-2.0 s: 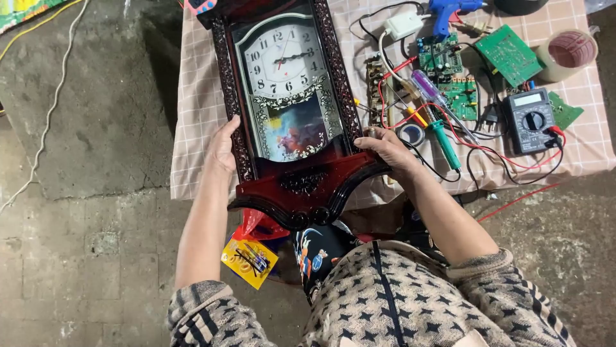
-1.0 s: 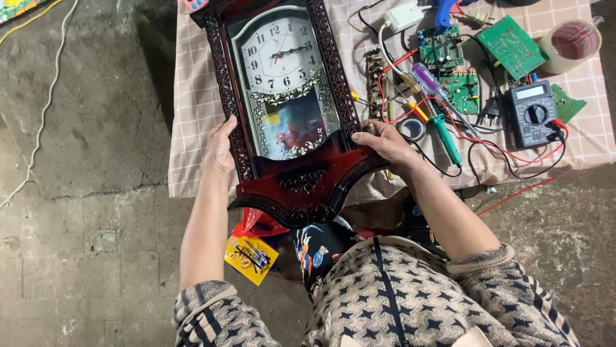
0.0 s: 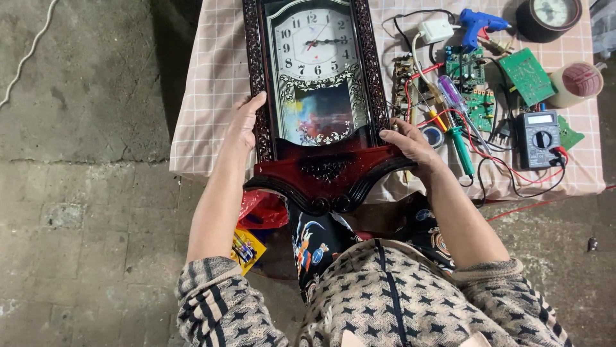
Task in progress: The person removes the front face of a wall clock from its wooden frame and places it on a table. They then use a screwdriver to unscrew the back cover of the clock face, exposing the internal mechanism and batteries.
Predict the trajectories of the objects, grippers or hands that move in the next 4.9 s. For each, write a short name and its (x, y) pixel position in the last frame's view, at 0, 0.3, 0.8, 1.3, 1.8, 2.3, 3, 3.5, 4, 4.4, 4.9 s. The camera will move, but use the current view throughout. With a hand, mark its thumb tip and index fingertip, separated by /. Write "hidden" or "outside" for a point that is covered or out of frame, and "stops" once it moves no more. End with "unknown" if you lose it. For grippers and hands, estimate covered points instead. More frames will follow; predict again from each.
left hand: (258, 102)/(253, 106) (246, 104)/(244, 99) (277, 138)/(267, 112) (275, 131)/(269, 105) (267, 132)/(256, 106) (271, 123)/(259, 94) (274, 120)/(261, 88) (276, 114)/(261, 86) (279, 118)/(262, 86) (279, 125)/(265, 93) (278, 126)/(265, 94)
right hand: (387, 133)/(392, 125) (385, 132)/(390, 125) (387, 134)/(388, 129) (369, 86)/(384, 85) (376, 88)/(380, 88) (379, 87)/(382, 83) (385, 86)/(387, 84) (390, 82)/(391, 82) (394, 79)/(393, 82) (394, 83)/(393, 86) (386, 81)/(387, 82)

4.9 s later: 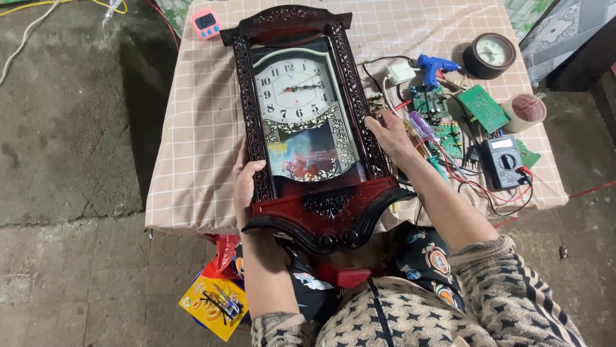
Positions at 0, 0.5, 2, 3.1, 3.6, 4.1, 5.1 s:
dark red carved wooden clock frame: (302, 120) (305, 120) (305, 119) (337, 96) (433, 91) (432, 96) (432, 91)
thin silver screwdriver: hidden hidden (402, 98) hidden hidden hidden (388, 118)
left hand: (269, 167)/(252, 137) (274, 159)/(259, 136) (286, 176)/(251, 156) (321, 165)/(299, 155) (410, 129)/(400, 125) (413, 130)/(387, 112) (321, 171)/(293, 146)
right hand: (368, 118)/(368, 119) (372, 113)/(372, 117) (407, 106)/(402, 99) (425, 156)/(421, 152) (517, 126)/(519, 130) (516, 109)/(509, 98) (388, 115)/(389, 111)

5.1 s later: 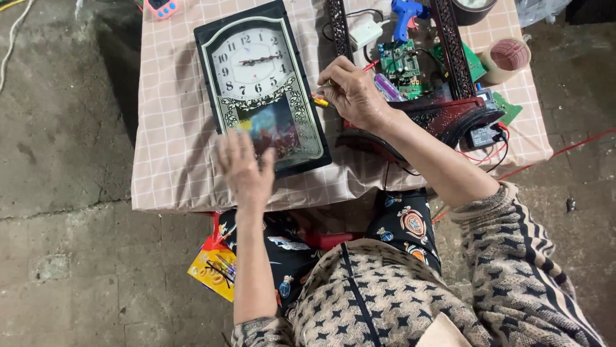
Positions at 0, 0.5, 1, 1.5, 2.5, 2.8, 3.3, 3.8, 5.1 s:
thin silver screwdriver: (321, 92) (306, 79) (319, 91) (253, 102) (202, 128) (202, 126) (205, 126) (213, 126) (284, 68)
left hand: (271, 150)/(239, 127) (245, 156)/(221, 147) (242, 158)/(218, 148) (206, 140)/(209, 131) (218, 134)/(218, 132) (220, 136)/(219, 132) (222, 136)/(219, 130) (215, 137)/(216, 130) (215, 129)/(216, 126)
right hand: (321, 88)/(320, 84) (301, 80)/(317, 78) (322, 81)/(319, 85) (261, 102)/(254, 97) (207, 123)/(215, 122) (202, 121)/(212, 114) (215, 110)/(220, 120) (207, 113)/(231, 117) (290, 95)/(287, 79)

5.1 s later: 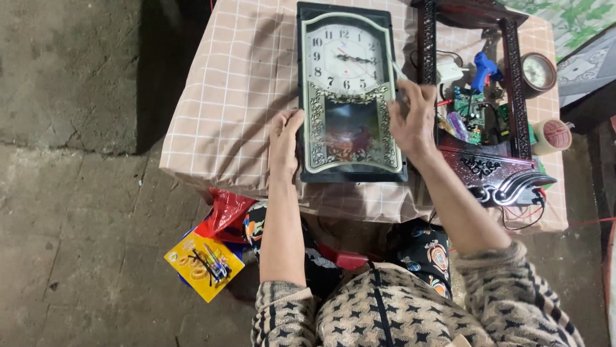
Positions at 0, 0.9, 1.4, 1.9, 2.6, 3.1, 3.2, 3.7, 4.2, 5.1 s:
black clock case with white dial: (348, 93) (355, 93) (360, 97) (360, 96) (363, 98) (353, 88) (352, 89) (352, 85) (333, 99) (335, 103)
glass cover with ornate border: (348, 93) (355, 93) (360, 97) (360, 96) (363, 98) (367, 86) (367, 86) (361, 85) (333, 99) (335, 103)
thin silver screwdriver: (400, 75) (404, 111) (373, 131) (358, 143) (378, 120) (390, 105) (388, 106) (389, 104) (393, 95) (416, 167)
left hand: (308, 109)/(300, 107) (314, 142)/(295, 122) (311, 160)/(304, 148) (313, 167)/(304, 152) (337, 137)/(333, 118) (367, 125)/(329, 98) (370, 124)/(333, 96) (361, 130)/(338, 91) (303, 135)/(283, 131) (304, 148)/(281, 118)
right hand: (393, 103)/(398, 87) (393, 126)/(401, 107) (364, 192)/(371, 146) (361, 187)/(361, 157) (391, 119)/(398, 112) (388, 116)/(385, 115) (387, 116)/(383, 114) (385, 119)/(387, 116) (376, 114)/(391, 97) (424, 179)/(421, 167)

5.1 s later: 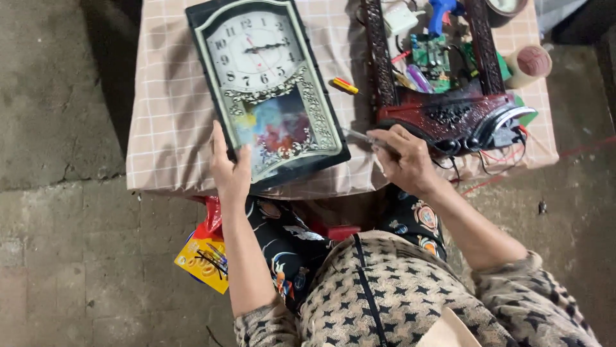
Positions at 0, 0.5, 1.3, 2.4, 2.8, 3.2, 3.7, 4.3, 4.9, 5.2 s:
black clock case with white dial: (266, 91) (272, 90) (269, 93) (274, 87) (287, 72) (297, 54) (308, 44) (331, 35) (383, 32) (371, 26)
glass cover with ornate border: (266, 91) (274, 90) (270, 93) (276, 87) (295, 70) (313, 48) (329, 43) (361, 39) (398, 35) (417, 32)
thin silver screwdriver: (364, 138) (375, 157) (370, 155) hidden hidden hidden hidden hidden hidden hidden
left hand: (244, 144)/(215, 119) (278, 155)/(236, 132) (229, 165)/(226, 150) (252, 140)/(239, 136) (275, 114)/(256, 92) (310, 100)/(269, 58) (315, 93)/(280, 62) (331, 88)/(298, 54) (385, 83)/(355, 40) (365, 82)/(339, 40)
right hand: (374, 148)/(368, 136) (385, 162)/(385, 158) (387, 161)/(377, 154) (338, 97)/(336, 88) (318, 74)/(325, 73) (327, 76)/(327, 78) (339, 69)/(329, 63) (358, 75)/(351, 45) (411, 97)/(401, 61) (416, 99)/(409, 57)

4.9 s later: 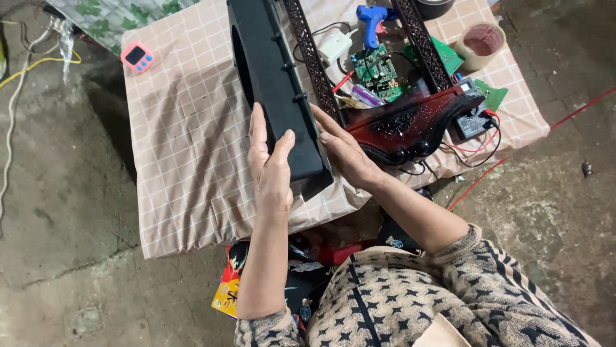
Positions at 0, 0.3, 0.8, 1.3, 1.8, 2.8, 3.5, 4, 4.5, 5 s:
black clock case with white dial: (276, 92) (266, 89) (231, 128) (218, 137) (215, 150) (226, 153) (226, 150) (190, 169) (204, 177) (216, 166)
glass cover with ornate border: (288, 91) (304, 84) (320, 97) (399, 45) (369, 29) (355, 45) (361, 44) (362, 56) stops
thin silver screwdriver: hidden hidden hidden (289, 168) (289, 168) (289, 168) (289, 168) (289, 168) (290, 155) (203, 282)
left hand: (295, 131)/(259, 103) (278, 136)/(245, 108) (216, 173)/(192, 142) (197, 195)/(202, 171) (196, 209)/(200, 175) (225, 217)/(215, 205) (219, 214)/(216, 191) (189, 219)/(169, 191) (209, 231)/(142, 186) (250, 225)/(182, 195)
right hand: (318, 139)/(306, 107) (326, 138)/(312, 101) (348, 131)/(343, 93) (440, 39)/outside (362, 64)/(352, 26) (330, 85)/(329, 61) (343, 96)/(331, 62) (316, 133)/(316, 128) (302, 150)/(297, 141) (305, 177)/(288, 166)

